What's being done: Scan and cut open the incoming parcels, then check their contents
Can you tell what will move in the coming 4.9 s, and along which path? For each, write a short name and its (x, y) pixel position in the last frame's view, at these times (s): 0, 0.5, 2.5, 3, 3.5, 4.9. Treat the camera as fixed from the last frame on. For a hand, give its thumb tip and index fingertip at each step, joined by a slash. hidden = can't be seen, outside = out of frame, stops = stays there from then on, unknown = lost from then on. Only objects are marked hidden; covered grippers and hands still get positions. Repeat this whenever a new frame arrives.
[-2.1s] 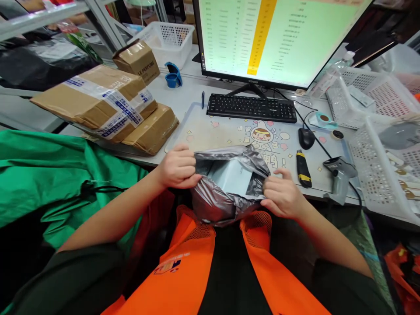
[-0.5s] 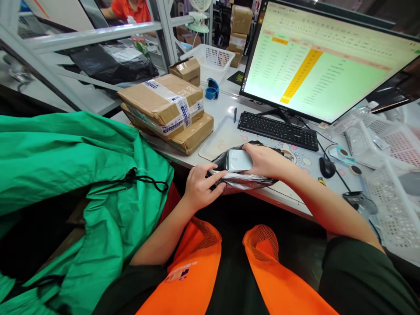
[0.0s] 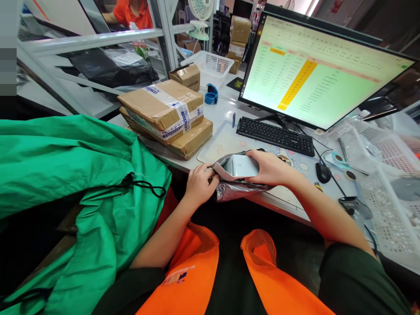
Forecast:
gray plastic mailer bag: (238, 186) (254, 183) hidden hidden hidden hidden
white and pale blue sbeauty product box: (245, 166) (288, 156) (274, 169) (280, 176) (262, 176) (231, 167)
gray barcode scanner: (355, 208) (355, 208) (355, 208) (355, 208) (359, 208) (354, 197)
left hand: (216, 174)/(215, 179) (233, 165)/(229, 176) (250, 167)/(245, 164) (268, 186)/(257, 165) (234, 183)/(232, 155) (216, 168)/(218, 164)
right hand: (245, 179)/(244, 160) (299, 168)/(295, 148) unknown

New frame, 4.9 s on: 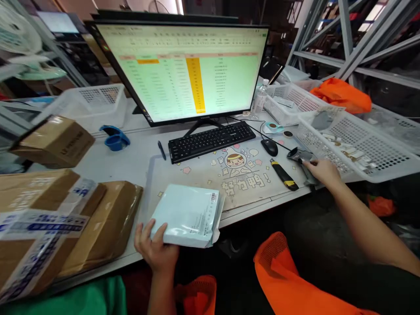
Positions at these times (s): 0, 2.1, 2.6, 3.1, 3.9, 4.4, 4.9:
cardboard parcel with blue and white tape: (39, 223) (39, 223) outside (150, 207) (168, 222) (196, 192) (200, 190)
gray barcode scanner: (303, 161) hidden (312, 179) (312, 179) (312, 179) (329, 170) (309, 199)
left hand: (172, 229)/(168, 227) outside outside (164, 247)/(102, 257) (120, 276)/(128, 250) (176, 220)/(149, 181) (181, 211)/(161, 177)
right hand: (304, 162)/(309, 164) (288, 201)/(281, 192) unknown

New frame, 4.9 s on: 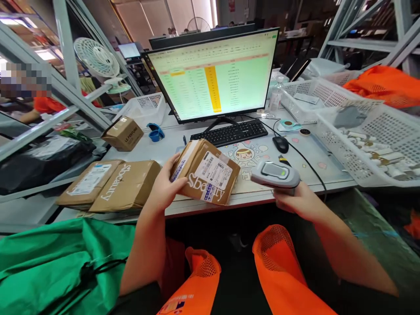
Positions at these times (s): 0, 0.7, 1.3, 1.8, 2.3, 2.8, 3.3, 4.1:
cardboard parcel with blue and white tape: (205, 172) (188, 190) (198, 171) (198, 165) (197, 166) (189, 166) (188, 166) (200, 175)
gray barcode scanner: (277, 178) (313, 158) stops
black and yellow utility knife: (284, 161) (284, 161) (284, 161) (260, 180) (239, 172) (267, 173) (225, 180) (265, 157)
left hand: (185, 179)/(176, 157) (175, 208)/(164, 197) (167, 162)/(171, 163) (215, 180)/(206, 167) (209, 184)/(205, 170) (179, 175)/(171, 176) (208, 183)/(198, 171) (186, 177)/(178, 163)
right hand: (273, 192)/(270, 179) (250, 141)/(251, 134) (268, 151)/(275, 144) (262, 185)/(259, 174) (246, 174)/(245, 164) (267, 179)/(267, 170) (228, 188)/(226, 175) (267, 164)/(266, 153)

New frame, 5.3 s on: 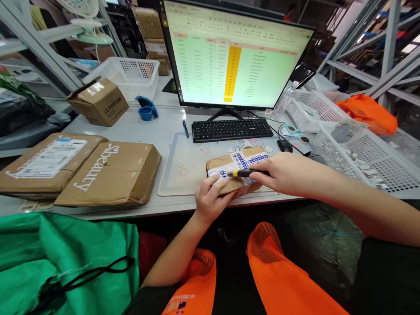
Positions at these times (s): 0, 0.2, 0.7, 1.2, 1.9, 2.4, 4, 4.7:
cardboard parcel with blue and white tape: (238, 170) (238, 167) (244, 171) (242, 173) (244, 173) (237, 178) (257, 169) (250, 167)
black and yellow utility knife: (244, 173) (255, 164) (299, 166) (304, 169) (311, 174) (295, 167) hidden hidden
left hand: (234, 187)/(226, 182) (234, 187)/(226, 182) (229, 190)/(228, 180) (246, 163)/(247, 145) (240, 149)/(246, 146) (237, 158)/(238, 141) (263, 162)/(252, 165) (250, 184)/(242, 177)
right hand: (250, 175)/(254, 178) (258, 169)/(262, 174) (304, 167)/(302, 163) (281, 162)/(278, 155) (267, 166)/(263, 159) (290, 163)/(293, 154) unknown

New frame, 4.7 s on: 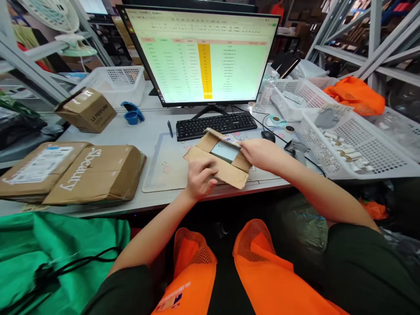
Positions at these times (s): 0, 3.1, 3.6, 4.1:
white and pale blue sbeauty product box: (225, 151) (156, 174) (201, 167) (207, 149)
gray barcode scanner: (299, 150) (299, 155) (313, 164) (270, 182)
left hand: (214, 174)/(213, 170) (147, 190)/(162, 183) (188, 180)/(171, 175) (205, 161)/(189, 152)
right hand: (243, 149)/(240, 147) (294, 160)/(300, 154) (295, 173)/(296, 168) (251, 193)/(253, 189)

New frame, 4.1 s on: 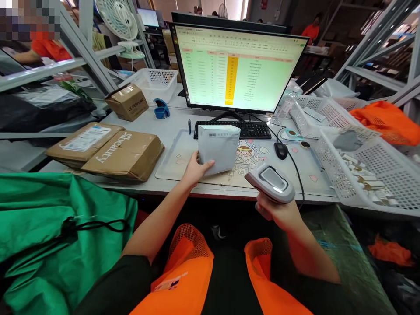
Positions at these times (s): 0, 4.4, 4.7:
gray barcode scanner: (271, 186) (309, 175) (311, 173)
brown sbeauty parcel with clear tape: (126, 155) (191, 156) (188, 156)
left hand: (215, 159)/(202, 149) (160, 154)/(153, 142) (168, 155)/(163, 152)
right hand: (251, 194)/(255, 192) (307, 173)/(312, 177) (264, 143)/(264, 140)

